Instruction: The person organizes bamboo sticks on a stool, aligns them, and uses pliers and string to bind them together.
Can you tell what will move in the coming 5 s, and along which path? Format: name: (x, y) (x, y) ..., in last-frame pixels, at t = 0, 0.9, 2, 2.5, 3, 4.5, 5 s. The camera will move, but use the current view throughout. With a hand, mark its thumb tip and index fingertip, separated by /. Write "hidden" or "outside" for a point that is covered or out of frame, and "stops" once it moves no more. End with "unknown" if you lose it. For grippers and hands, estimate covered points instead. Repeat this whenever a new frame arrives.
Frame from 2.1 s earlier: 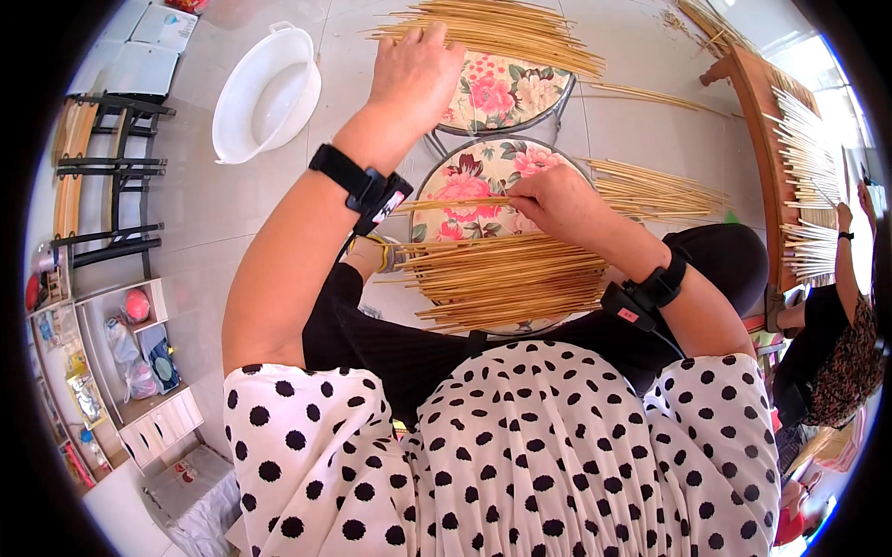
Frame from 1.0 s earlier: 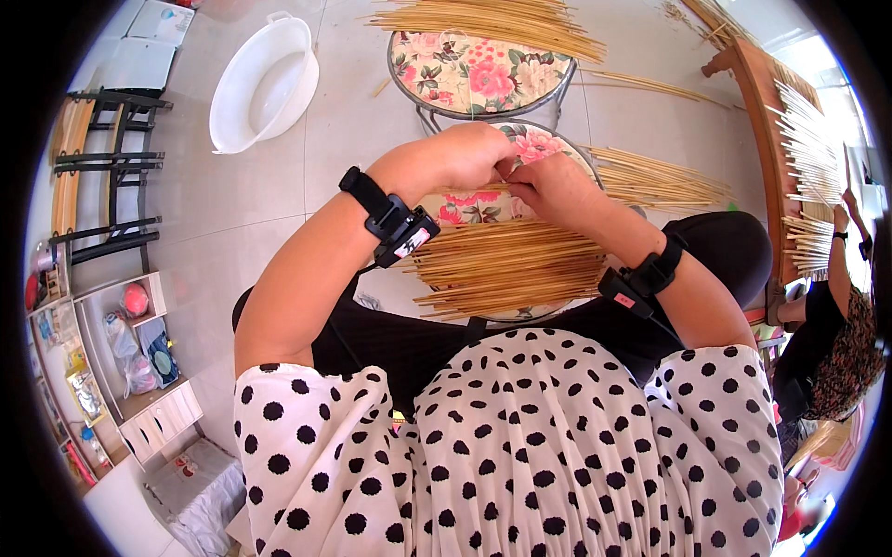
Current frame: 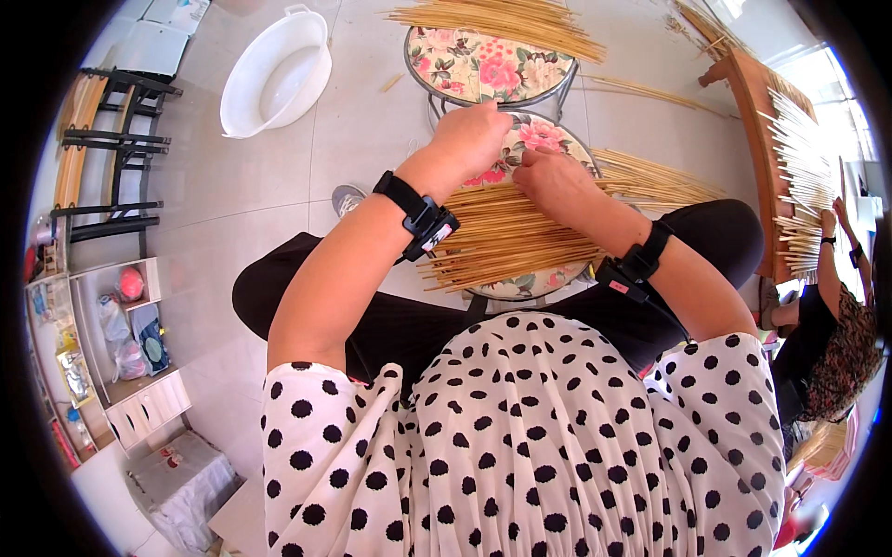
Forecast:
flat row of aligned bamboo sticks: (510, 240) (516, 230) (521, 223) (518, 229) (502, 236) (503, 228) (510, 240)
left hand: (495, 135)/(497, 131) (510, 246)/(505, 186) (514, 261)/(502, 196) (517, 264)/(514, 199) (493, 185)/(501, 164) (500, 268)/(490, 202) (501, 272)/(496, 207)
right hand: (522, 183)/(529, 183) (538, 224)/(540, 184) (525, 246)/(546, 189) (523, 243)/(542, 187) (510, 233)/(529, 178) (511, 232)/(526, 178) (518, 233)/(533, 183)

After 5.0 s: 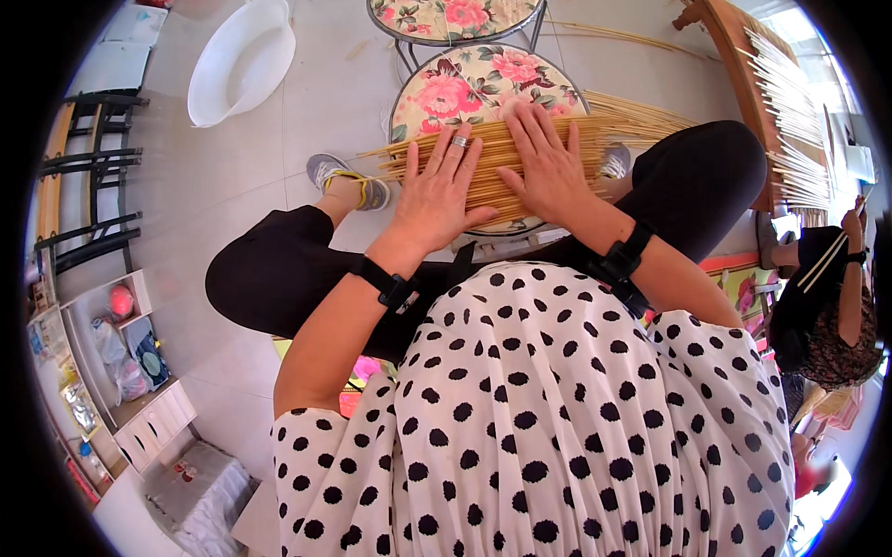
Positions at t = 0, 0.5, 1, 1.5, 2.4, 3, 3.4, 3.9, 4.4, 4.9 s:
left hand: (489, 211)/(476, 141) (502, 225)/(488, 150) (507, 228)/(488, 154) (500, 225)/(483, 151) stops
right hand: (503, 168)/(513, 114) (507, 179)/(520, 121) (508, 183)/(518, 122) (497, 189)/(512, 129) (505, 183)/(523, 123) (508, 184)/(525, 119) (507, 183)/(524, 121) (505, 181)/(524, 122) (506, 177)/(524, 117) (523, 163)/(535, 106)

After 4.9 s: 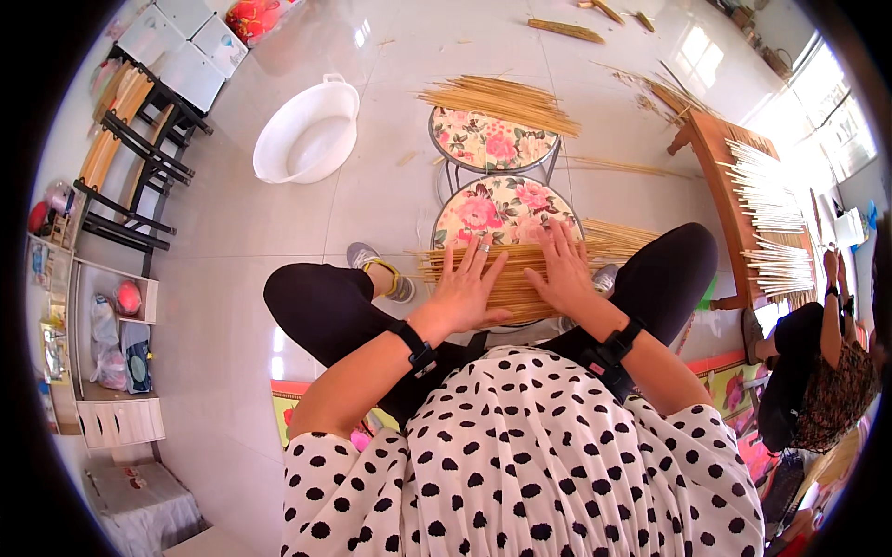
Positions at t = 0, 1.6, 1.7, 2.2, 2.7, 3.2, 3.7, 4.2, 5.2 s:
needle with white string: hidden (503, 117) (507, 127) (511, 143) (517, 128) (476, 133) (473, 94) (441, 97) (425, 150)
left hand: (508, 312)/(503, 252) (483, 118)/(477, 124) (490, 120)/(486, 128) (482, 114)/(485, 97) (473, 122)/(478, 97) (481, 115)/(476, 112) (471, 74)/(483, 69) (423, 72)/(440, 67) (424, 155)/(432, 155)
right hand: (530, 272)/(543, 227) (552, 146)/(552, 129) (544, 146)/(533, 136) (555, 137)/(551, 144) (536, 109)/(533, 111) (520, 87)/(520, 79) (477, 113)/(468, 111) (489, 99)/(476, 110) (521, 126)/(520, 125)

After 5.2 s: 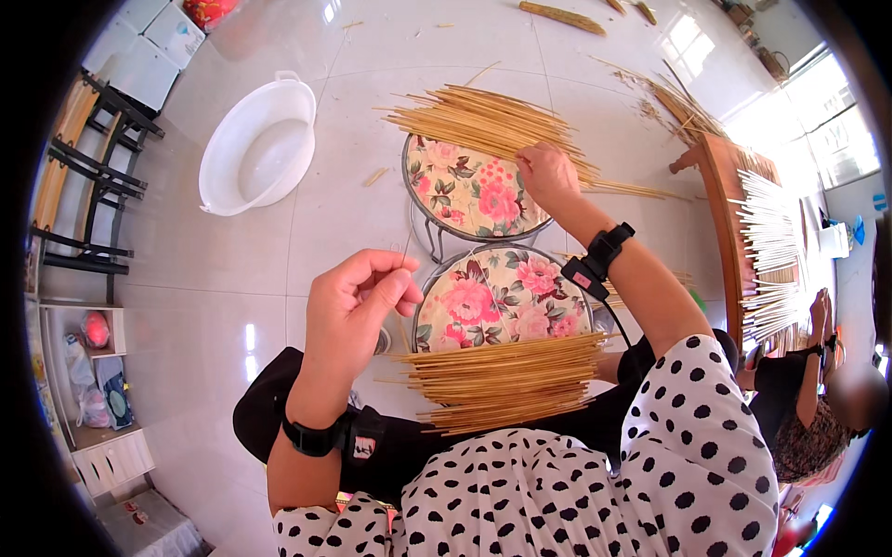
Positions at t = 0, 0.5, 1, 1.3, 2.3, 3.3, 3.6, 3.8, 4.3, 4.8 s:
needle with white string: (403, 260) (403, 255) (405, 251) (407, 252) (455, 249) hidden hidden hidden hidden hidden
small bunch of thin bamboo sticks: hidden (470, 146) (467, 152) (466, 154) (511, 107) (496, 326) (510, 310) (526, 308) (517, 310) (529, 329)
left hand: (403, 274)/(413, 267) (401, 278)/(412, 269) (403, 272)/(415, 266) (404, 273)/(417, 267) (450, 250)/(463, 244) (484, 331)/(479, 323) (436, 326)/(438, 334) (433, 329)/(439, 336) (461, 324)/(455, 325) (523, 333)/(505, 333)
right hand: (521, 161)/(519, 158) (512, 157)/(513, 156) (510, 163)/(511, 160) (510, 167)/(513, 162) (574, 153)/(575, 143) (555, 324)/(555, 313) (589, 296)/(583, 293) (607, 281)/(594, 295) (601, 288)/(599, 276) (557, 336)/(555, 327)

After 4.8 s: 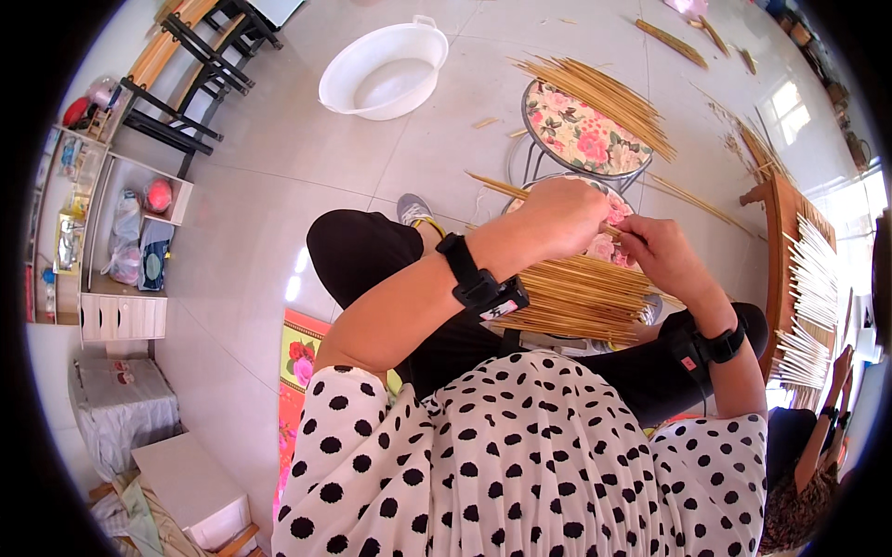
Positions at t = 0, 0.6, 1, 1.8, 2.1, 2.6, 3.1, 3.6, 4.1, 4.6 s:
small bunch of thin bamboo sticks: (602, 227) (571, 162) (580, 162) (588, 214) (595, 203) (596, 206) (609, 181) (627, 185) (621, 171) (535, 54)
left hand: (597, 227)/(582, 226) (483, 102)/(493, 91) (507, 104)/(513, 97) (549, 198)/(539, 208) (509, 185)/(502, 198) (507, 193)/(500, 208) (508, 196)/(504, 210) (512, 225)/(517, 237) (526, 228)/(529, 242) (488, 153)/(501, 168)
right hand: (624, 238)/(622, 235) (630, 221)/(625, 234) (640, 222)/(633, 237) (624, 232)/(621, 242) (659, 220)/(657, 232) (659, 212)/(658, 224) (685, 195)/(672, 190) (630, 197)/(624, 188) (653, 231)/(656, 208) (674, 196)/(681, 186)

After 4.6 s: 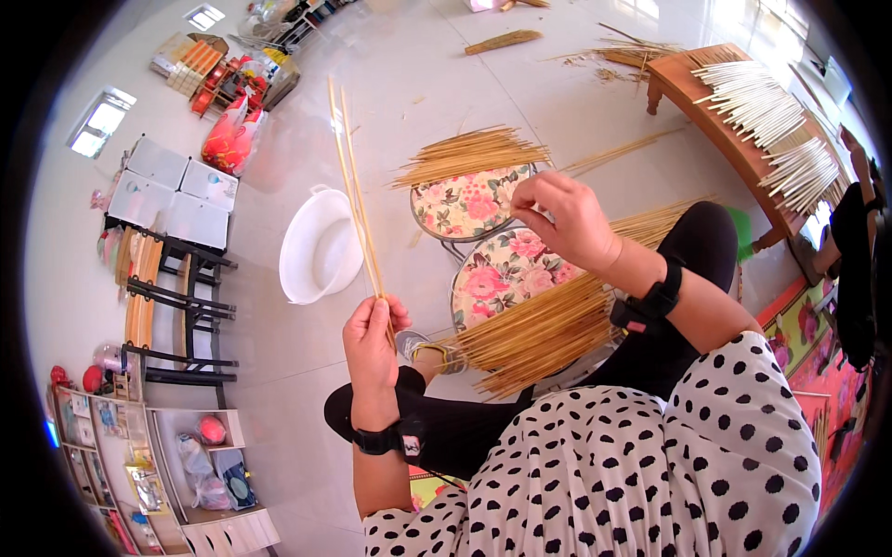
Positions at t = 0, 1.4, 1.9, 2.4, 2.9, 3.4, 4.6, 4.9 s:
small bunch of thin bamboo sticks: (360, 209) (495, 211) (510, 230) (499, 244) (486, 257) (504, 279) (522, 289) (519, 289)
left hand: (385, 300)/(401, 303) (466, 319)/(480, 324) (458, 331)/(469, 342) (433, 327)/(443, 333) (404, 304)/(412, 302) (433, 312)/(435, 313) (448, 321)/(448, 325) (446, 325)/(445, 326)
right hand: (523, 215)/(519, 204) (494, 215)/(488, 214) (531, 166)/(516, 168) (554, 171)/(550, 170) (577, 189)/(574, 187) (583, 231)/(581, 228) (594, 251)/(594, 247) (597, 252)/(594, 248)

